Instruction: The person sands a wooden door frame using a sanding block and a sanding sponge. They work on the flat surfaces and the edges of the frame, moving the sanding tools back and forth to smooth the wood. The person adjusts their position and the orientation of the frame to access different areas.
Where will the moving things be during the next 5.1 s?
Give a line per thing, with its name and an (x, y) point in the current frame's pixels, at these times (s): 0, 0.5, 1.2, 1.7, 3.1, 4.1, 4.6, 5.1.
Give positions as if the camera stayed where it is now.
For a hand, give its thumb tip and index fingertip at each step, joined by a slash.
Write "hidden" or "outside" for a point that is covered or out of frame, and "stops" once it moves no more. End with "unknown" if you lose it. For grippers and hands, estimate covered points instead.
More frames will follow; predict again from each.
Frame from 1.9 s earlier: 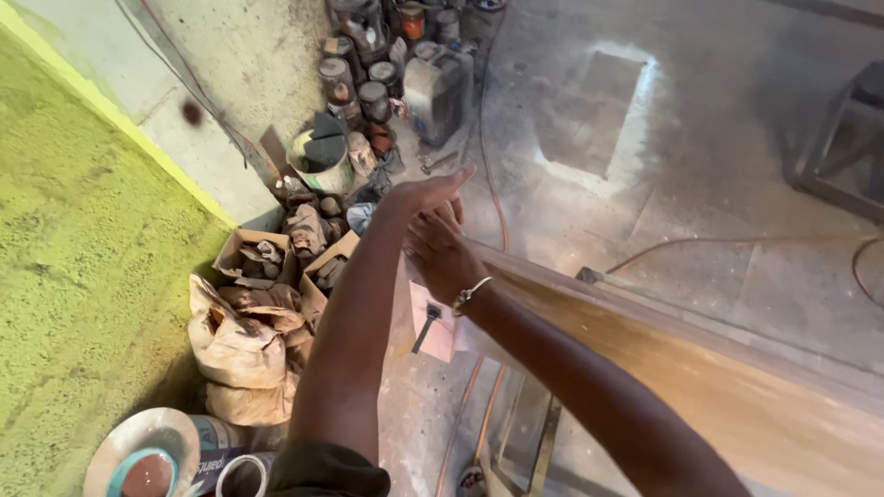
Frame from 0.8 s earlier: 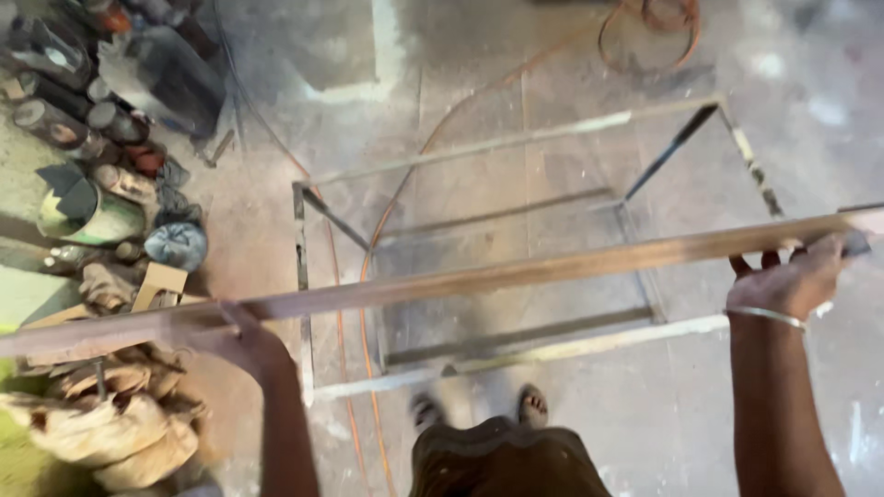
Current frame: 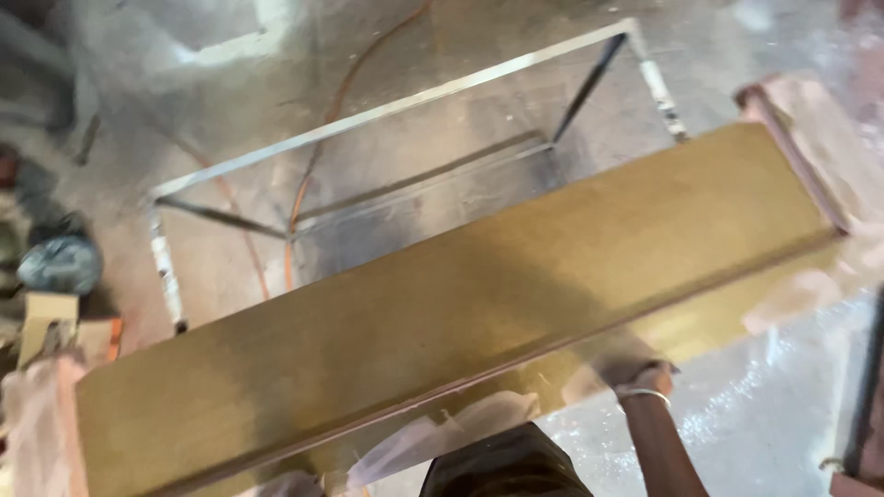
wooden door frame panel: (449, 324) (450, 302) (419, 269) stops
small sanding pad: (668, 369) (651, 334) hidden hidden hidden hidden hidden hidden
left hand: (259, 443)/(268, 439) (279, 434)/(286, 433) (462, 374)/(445, 343) (484, 359)/(464, 330) (513, 366)/(492, 328) (617, 297)/(613, 264) (631, 307)/(621, 270) (731, 272)/(735, 237)
right hand: (657, 350)/(640, 339) (653, 325)/(630, 319) (525, 367)/(536, 332) (641, 294)/(679, 273) (553, 370)/(554, 339) (626, 320)/(628, 289) (653, 304)/(659, 274) (795, 272)/(752, 255)

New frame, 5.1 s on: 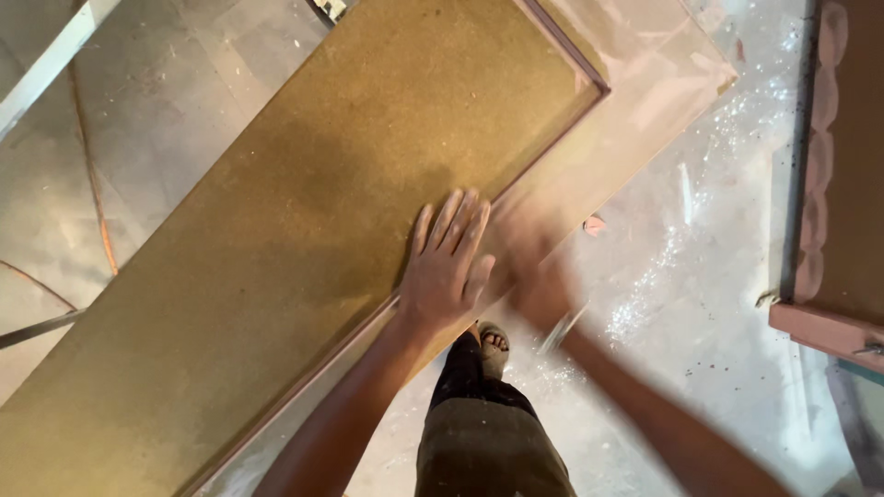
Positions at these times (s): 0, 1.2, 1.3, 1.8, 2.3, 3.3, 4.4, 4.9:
small sanding pad: hidden hidden (667, 98) hidden hidden hidden hidden outside
left hand: (489, 257)/(481, 203) (562, 237)/(547, 177) (593, 219)/(576, 156) (704, 165)/(698, 79) (687, 149)/(718, 82) (648, 103)/(661, 27) (659, 91)/(627, 19) (592, 18)/outside
right hand: (602, 197)/(562, 177) (659, 179)/(608, 157) (716, 113)/(664, 90) (767, 118)/(742, 91) (813, 94)/(771, 85) (751, 3)/(721, 1) outside/(692, 9) (590, 3)/outside

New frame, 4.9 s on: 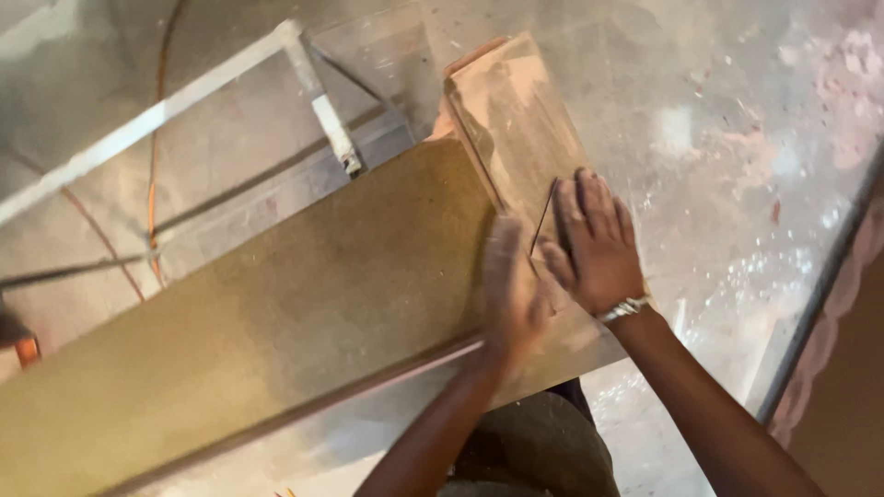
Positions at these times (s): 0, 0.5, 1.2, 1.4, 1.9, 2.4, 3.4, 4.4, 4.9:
small sanding pad: (555, 228) (520, 139) (513, 118) (544, 196) (525, 104) (478, 77) (479, 98) (549, 117) (515, 57)
left hand: (543, 269)/(517, 222) (475, 222)/(453, 179) (477, 224)/(459, 184) (477, 223)/(459, 185) (475, 217)/(459, 182) (481, 215)/(460, 178) stops
right hand: (554, 244)/(571, 188) (486, 199)/(480, 132) (494, 177)/(478, 132) (530, 232)/(494, 186) (517, 166)/(485, 122) (461, 139)/(457, 74) (444, 139)/(456, 72) (527, 169)/(520, 95) (501, 127)/(499, 46)

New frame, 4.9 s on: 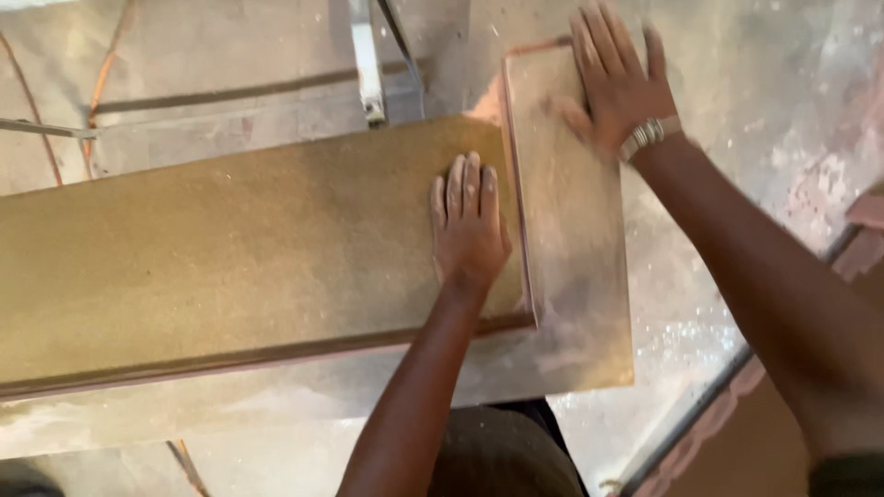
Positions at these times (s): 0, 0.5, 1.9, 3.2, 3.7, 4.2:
small sanding pad: (586, 62) (580, 242) hidden hidden hidden hidden
left hand: (496, 211)/(485, 167) (493, 212)/(485, 163) (488, 347)/(482, 303) (346, 349)/(293, 329) (167, 367)/(110, 363) (135, 381)/(79, 366)
right hand: (545, 129)/(573, 45) (539, 282)/(547, 223) (533, 389)/(598, 358) (525, 351)/(554, 302) (360, 390)/(364, 345) (213, 357)/(213, 322)

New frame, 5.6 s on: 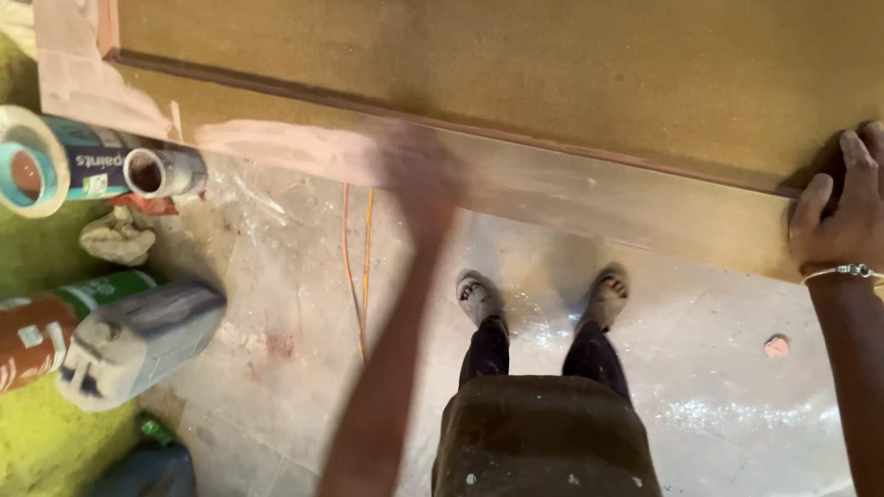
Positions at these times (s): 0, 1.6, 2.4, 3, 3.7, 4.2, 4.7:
small sanding pad: hidden hidden hidden (200, 92) hidden hidden (77, 104)
left hand: (511, 176)/(473, 122) (305, 117)/(263, 74) (320, 150)/(274, 97) (239, 161)/(218, 100) (116, 155)/(144, 118) (139, 163)/(166, 129) (116, 126)/(83, 103)
right hand: (828, 177)/(851, 140) (619, 202)/(646, 159) (308, 90)/(322, 48) (246, 56)/(257, 18) (258, 62)/(267, 27) (258, 61)/(263, 21) (267, 69)/(274, 28)

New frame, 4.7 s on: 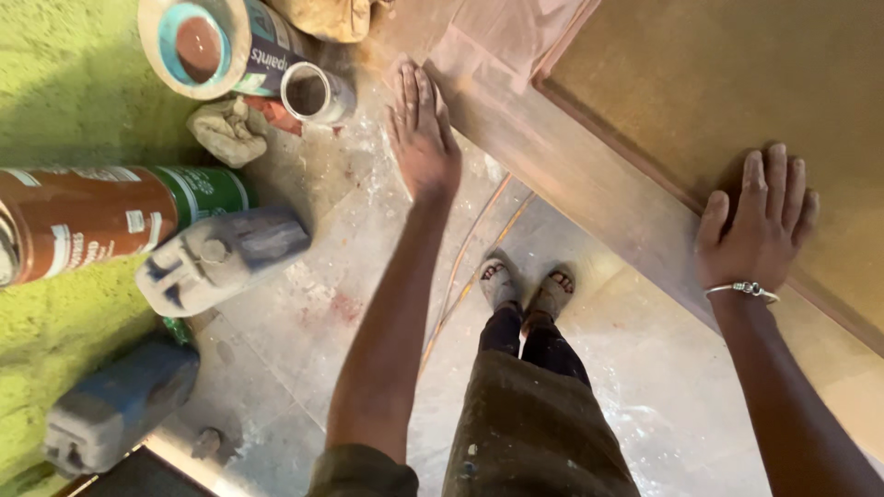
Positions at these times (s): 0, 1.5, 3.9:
left hand: (450, 130)/(438, 95) (474, 61)/(500, 2) outside
right hand: (720, 201)/(752, 162) (572, 67)/(607, 42) (578, 67)/(608, 37)

